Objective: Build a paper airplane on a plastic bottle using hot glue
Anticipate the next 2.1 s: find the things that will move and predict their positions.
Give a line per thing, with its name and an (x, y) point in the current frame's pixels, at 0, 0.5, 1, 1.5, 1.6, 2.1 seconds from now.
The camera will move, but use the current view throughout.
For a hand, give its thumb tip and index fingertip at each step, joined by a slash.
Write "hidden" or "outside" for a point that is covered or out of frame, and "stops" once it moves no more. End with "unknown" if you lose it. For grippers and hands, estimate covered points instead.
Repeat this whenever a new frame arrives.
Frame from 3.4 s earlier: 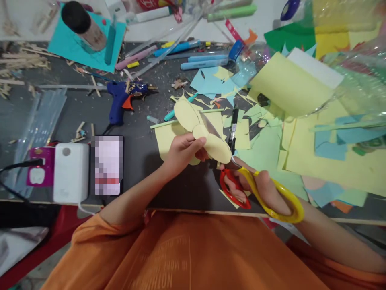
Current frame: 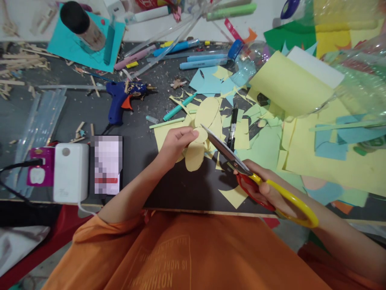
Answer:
red and yellow handled scissors: (251, 176) (247, 175) (242, 174) (238, 173) stops
yellow paper propeller cutout: (200, 135) (198, 137) (202, 140) (207, 141) stops
left hand: (201, 133)/(188, 146) (198, 131)/(190, 145) (200, 135)/(191, 149) (212, 137)/(201, 158) (214, 138)/(201, 160) (215, 139)/(204, 158)

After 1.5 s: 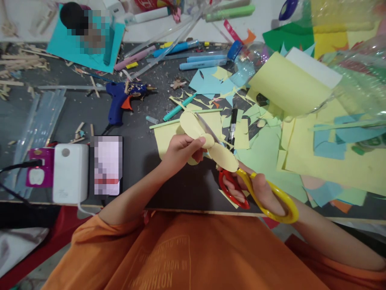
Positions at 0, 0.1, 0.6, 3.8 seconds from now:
yellow paper propeller cutout: (207, 141) (208, 141) (209, 140) (212, 155)
right hand: (260, 175)/(219, 175) (257, 175)/(219, 174) (254, 175)/(219, 174) (247, 184)/(219, 176)

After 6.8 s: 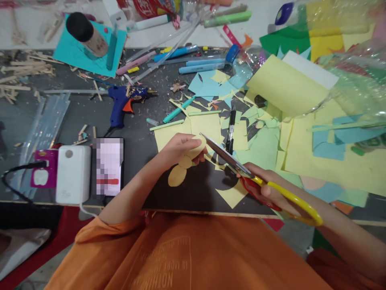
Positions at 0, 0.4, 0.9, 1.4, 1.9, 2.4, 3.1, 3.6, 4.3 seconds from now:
red and yellow handled scissors: (252, 179) (262, 175) (283, 146) (286, 144) stops
yellow paper propeller cutout: (185, 162) (185, 162) (187, 148) (206, 152) (187, 142) (180, 135) (195, 148) (192, 148) (187, 146)
plastic bottle wrapped in yellow paper: (280, 85) (280, 85) (280, 85) (280, 85) (221, 103) (249, 99) (282, 112) (281, 110) (290, 105)
left hand: (207, 144)/(205, 154) (208, 148)/(206, 157) (189, 118)/(200, 126) (209, 123)/(220, 138) (167, 109)/(184, 99) (163, 106)/(179, 102) (193, 119)/(206, 119) (191, 117)/(202, 129) (184, 115)/(199, 126)
right hand: (261, 189)/(244, 186) (267, 191)/(250, 181) (275, 149)/(276, 138) (281, 116)/(322, 79) (241, 130)/(258, 100) (302, 97)/(276, 87) (246, 134)/(226, 120) (254, 128)/(227, 112) (265, 124)/(242, 102)

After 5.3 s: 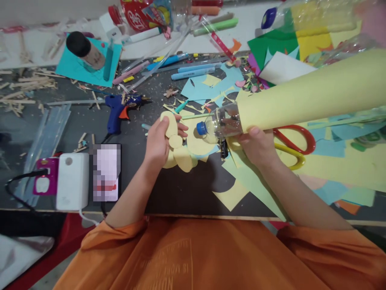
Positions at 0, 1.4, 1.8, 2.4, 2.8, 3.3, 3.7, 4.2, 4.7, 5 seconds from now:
yellow paper propeller cutout: (176, 142) (202, 151) (202, 151) (202, 151) (202, 151) (202, 151) (202, 151) (176, 127) (162, 117) (162, 117)
plastic bottle wrapped in yellow paper: (293, 98) (289, 101) (286, 100) (288, 98) (288, 98) (288, 98) (288, 99) (285, 98) (282, 99) (281, 99)
blue hot glue gun: (119, 106) (118, 101) (139, 132) (168, 149) (169, 149) (170, 150) (170, 152) (131, 132) (105, 104) (115, 103)
left hand: (169, 112)/(179, 120) (119, 118)/(109, 115) (146, 142)/(140, 138) (171, 155)/(166, 154) (170, 156)/(169, 150) (171, 158)/(171, 151) (170, 160)/(167, 156) (137, 140)/(131, 142) (123, 114)/(109, 113) (108, 113)/(109, 109)
right hand: (247, 127)/(247, 103) (237, 134)/(241, 111) (236, 131)/(240, 108) (237, 132)/(237, 116) (236, 133)/(236, 120) (237, 133)/(236, 117) (236, 133)/(234, 125) (236, 132)/(237, 115) (236, 132)/(238, 110) (235, 132)/(238, 109)

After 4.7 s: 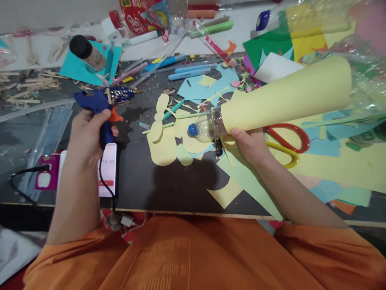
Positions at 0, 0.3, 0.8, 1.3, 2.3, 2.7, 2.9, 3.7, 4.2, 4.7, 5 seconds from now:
yellow paper propeller cutout: (159, 117) (159, 117) (159, 117) (180, 119) (194, 115) (192, 115) (191, 116) (191, 117) (190, 117) stops
plastic bottle wrapped in yellow paper: (275, 99) (274, 99) (277, 99) (285, 100) (275, 105) (276, 105) (274, 105) (274, 106) (272, 109) (271, 110) (269, 113)
blue hot glue gun: (101, 102) (113, 102) (116, 103) stops
left hand: (120, 113)/(107, 112) (107, 112)/(108, 108) (164, 126)/(155, 124) (185, 125)/(182, 125) (194, 132)/(197, 115) (173, 122)/(186, 114) (172, 121)/(183, 113) (174, 122)/(184, 118) (173, 133)/(194, 112) stops
right hand: (229, 130)/(231, 109) (228, 130)/(232, 109) (230, 130)/(230, 112) (275, 116)/(247, 111) (246, 124)/(254, 90) (246, 122)/(253, 92) (243, 124)/(248, 99) (242, 124)/(249, 97) (240, 130)/(243, 115) (240, 131)/(242, 110) (238, 134)/(240, 113)

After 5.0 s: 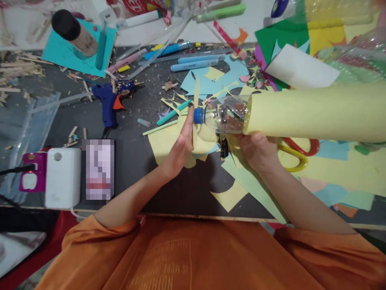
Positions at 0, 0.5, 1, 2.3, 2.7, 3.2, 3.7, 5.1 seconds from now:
yellow paper propeller cutout: (194, 116) (212, 111) (209, 112) (198, 116) (201, 112) (205, 108) stops
plastic bottle wrapped in yellow paper: (289, 114) (282, 102) (280, 104) (281, 106) (285, 104) (287, 104) stops
left hand: (177, 134)/(201, 108) (190, 127)/(192, 109) (204, 151)/(213, 118) (193, 147)/(200, 107) (195, 151)/(205, 111) stops
right hand: (251, 136)/(252, 112) (288, 112)/(250, 106) (281, 113)/(247, 104) (265, 119)/(241, 106) (267, 117)/(245, 109) (273, 115)/(246, 112) (271, 115)/(243, 112) (270, 118)/(246, 111)

